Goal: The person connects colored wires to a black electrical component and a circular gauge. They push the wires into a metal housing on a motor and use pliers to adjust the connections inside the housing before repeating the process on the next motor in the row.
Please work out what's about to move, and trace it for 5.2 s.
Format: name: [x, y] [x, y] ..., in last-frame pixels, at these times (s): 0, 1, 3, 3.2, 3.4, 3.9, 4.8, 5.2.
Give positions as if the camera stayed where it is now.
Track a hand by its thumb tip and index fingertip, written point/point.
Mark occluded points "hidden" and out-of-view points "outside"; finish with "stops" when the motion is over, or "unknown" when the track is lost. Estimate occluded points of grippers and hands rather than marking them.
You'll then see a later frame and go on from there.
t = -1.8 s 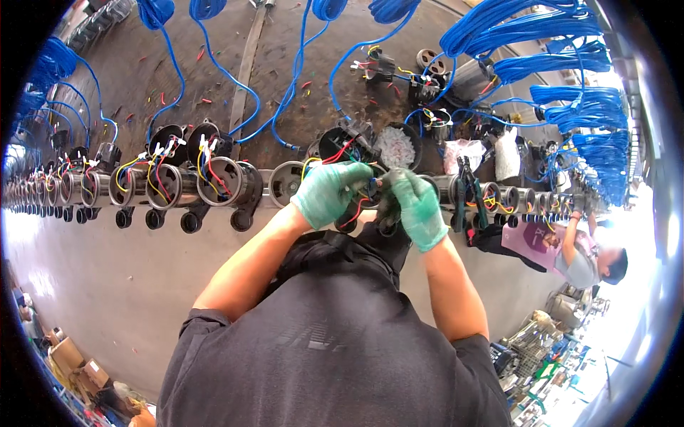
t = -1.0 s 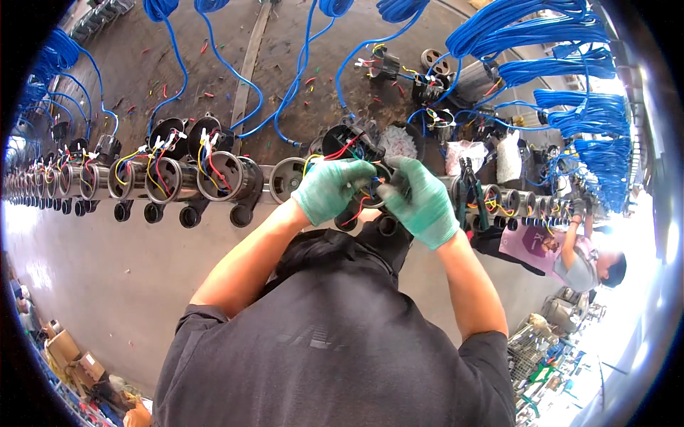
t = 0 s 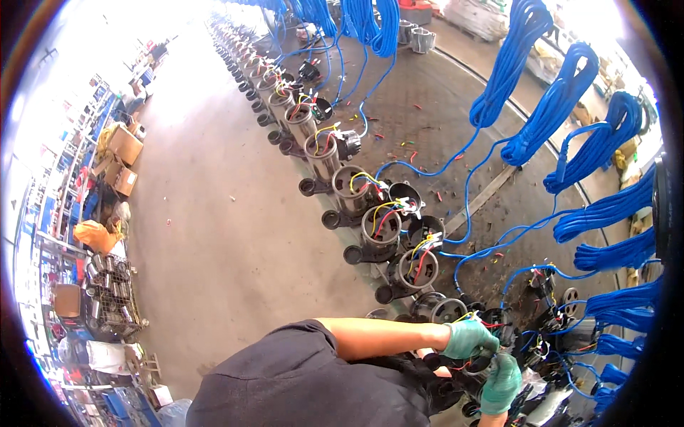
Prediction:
green-handled crimping pliers: [518, 406] [518, 406] [518, 406] [515, 402] [526, 396] [491, 371] [528, 395] [519, 399]
white crimp cap: hidden hidden [487, 350] [485, 349] [487, 351] [486, 353] [483, 354] [480, 364]
right hand: [498, 365]/[499, 357] [500, 352]/[501, 349] [513, 406]/[537, 399] [484, 415]/[523, 400] [500, 411]/[534, 393] [468, 385]/[500, 359] [508, 398]/[543, 385] [511, 400]/[528, 398]

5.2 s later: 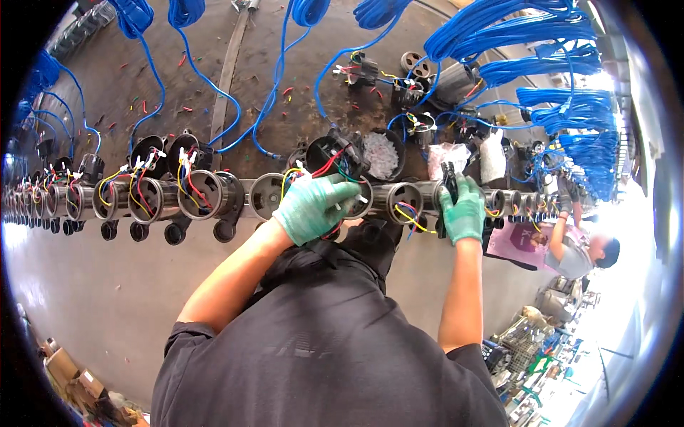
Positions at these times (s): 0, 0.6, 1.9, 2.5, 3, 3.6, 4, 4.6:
green-handled crimping pliers: [450, 184] [452, 199] stops
left hand: [347, 200]/[356, 190] [346, 206]/[356, 197] [347, 181]/[349, 172] [348, 186]/[350, 178] [350, 183]/[351, 174] [349, 181]/[349, 171] [349, 181]/[349, 173] [350, 177]/[353, 168]
right hand: [444, 189]/[460, 173] [372, 203]/[360, 175] [360, 213]/[355, 198] [387, 210]/[390, 205] [346, 233]/[338, 221] [341, 239]/[334, 233] [348, 232]/[340, 221] [383, 208]/[386, 202]

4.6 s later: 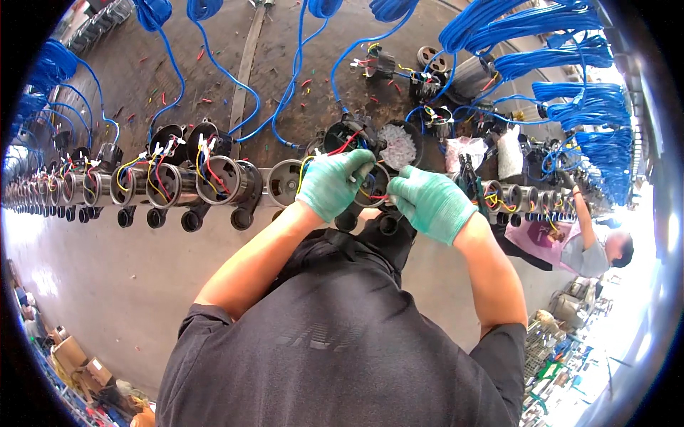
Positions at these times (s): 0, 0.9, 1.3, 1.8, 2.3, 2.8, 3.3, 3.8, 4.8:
black motor cover with colored wires: [351, 139] [354, 139] [356, 140] [358, 142] [363, 143] [368, 144] stops
left hand: [367, 166]/[370, 158] [370, 171]/[372, 164] [370, 172]/[371, 166] [370, 177]/[373, 172] [372, 180]/[377, 172] [371, 193]/[380, 177] stops
right hand: [400, 198]/[403, 191] [394, 206]/[391, 198] [403, 185]/[394, 177] [400, 181]/[391, 169] [390, 181]/[391, 177] [389, 184]/[387, 187] [400, 190]/[398, 177] [386, 189]/[386, 193] [388, 201]/[394, 183]

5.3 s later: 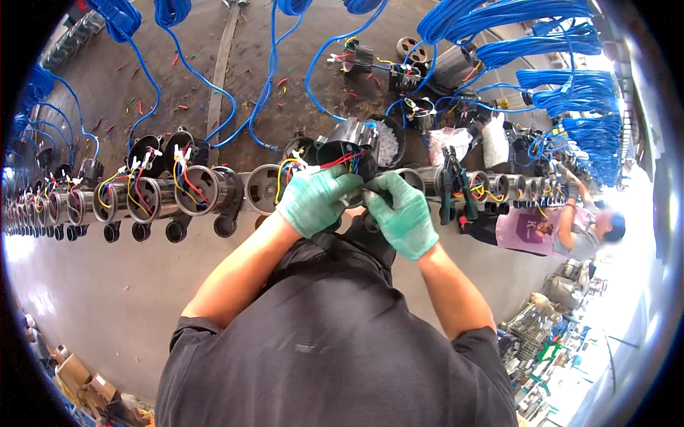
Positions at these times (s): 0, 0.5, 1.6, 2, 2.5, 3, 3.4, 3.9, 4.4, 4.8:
green-handled crimping pliers: [453, 181] [453, 181] [453, 181] [453, 181] [453, 181] [453, 181] [456, 174] [377, 207] [369, 201] [408, 208]
white crimp cap: hidden hidden [393, 188] [377, 184] [362, 186] [359, 184] [363, 184] [363, 186] [361, 182] [359, 179]
right hand: [373, 195]/[374, 188] [380, 156]/[380, 152] [391, 191]/[387, 183] [379, 188]/[381, 178] [368, 191]/[370, 182] [444, 171]/[454, 159] [446, 201]/[468, 160] [377, 229]/[385, 185] [369, 224]/[375, 187] [406, 228]/[418, 174]

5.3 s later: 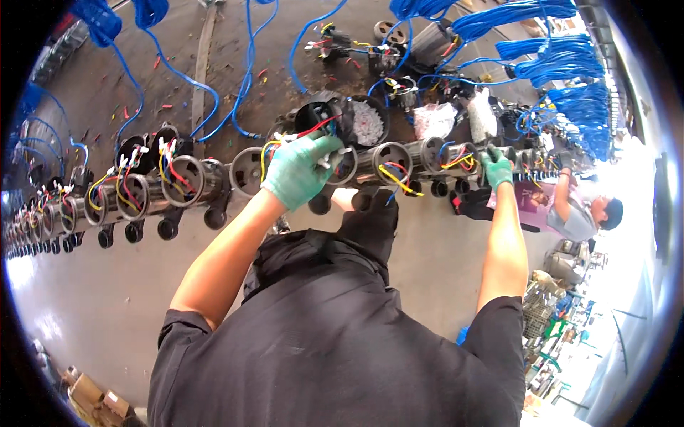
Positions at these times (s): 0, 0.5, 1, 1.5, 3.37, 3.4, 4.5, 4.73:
black motor cover with colored wires: [324, 121] [313, 119] [300, 112] [297, 116] [312, 116] stops
black motor cover with blue cable: [384, 61] [384, 61] [384, 61] [383, 63] [413, 70] [416, 76] [508, 152] [478, 145]
black motor cover with capped wires: [336, 45] [336, 45] [336, 45] [336, 45] [334, 47] [336, 42] [412, 79] [428, 89]
white crimp cap: [345, 151] [336, 147] [324, 138] [315, 134] hidden hidden hidden hidden
left hand: [342, 156]/[341, 148] [331, 154]/[330, 144] [321, 142]/[321, 131] [313, 141]/[309, 119] outside outside [474, 1]/[481, 35] outside
right hand: [485, 156]/[493, 147] [456, 113]/[453, 99] [399, 97]/[390, 88] [385, 59]/[382, 54] [344, 52]/[333, 29] [338, 51]/[325, 28] [413, 96]/[390, 77] [446, 142]/[404, 90]

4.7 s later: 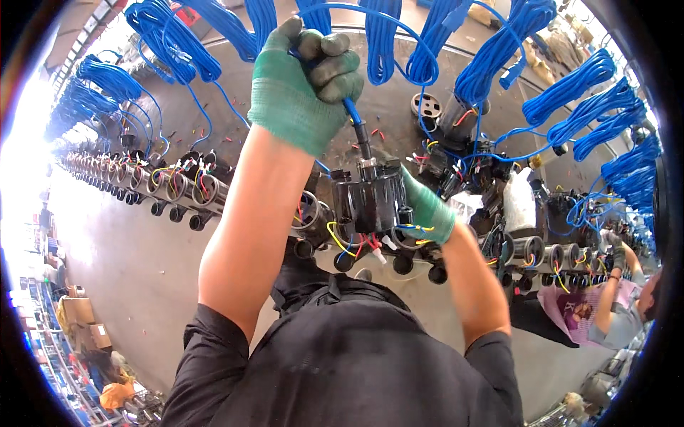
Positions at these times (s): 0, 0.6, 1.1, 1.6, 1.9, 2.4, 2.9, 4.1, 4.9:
black motor cover with blue cable: [370, 199] [360, 196] [330, 202] [327, 211] [317, 212] [254, 198] [282, 199] [312, 183] [342, 185]
black bowl of white caps: [363, 185] [363, 185] [363, 185] [363, 185] [363, 185] [363, 185] [353, 189] [402, 188] [402, 188]
left hand: [303, 20]/[307, 46] [332, 162]/[331, 135] [316, 203]/[315, 164] [306, 217]/[311, 165] [298, 208]/[304, 155] [241, 204]/[247, 151] [260, 202]/[267, 150] [298, 185]/[302, 145] [339, 190]/[347, 180]
right hand: [382, 205]/[367, 155] [370, 194]/[361, 187] [362, 188]/[366, 193] [389, 180]/[374, 189] [401, 177]/[389, 200] [445, 139]/[441, 151] [349, 173]/[344, 182] [393, 181]/[386, 168] [346, 180]/[359, 183]

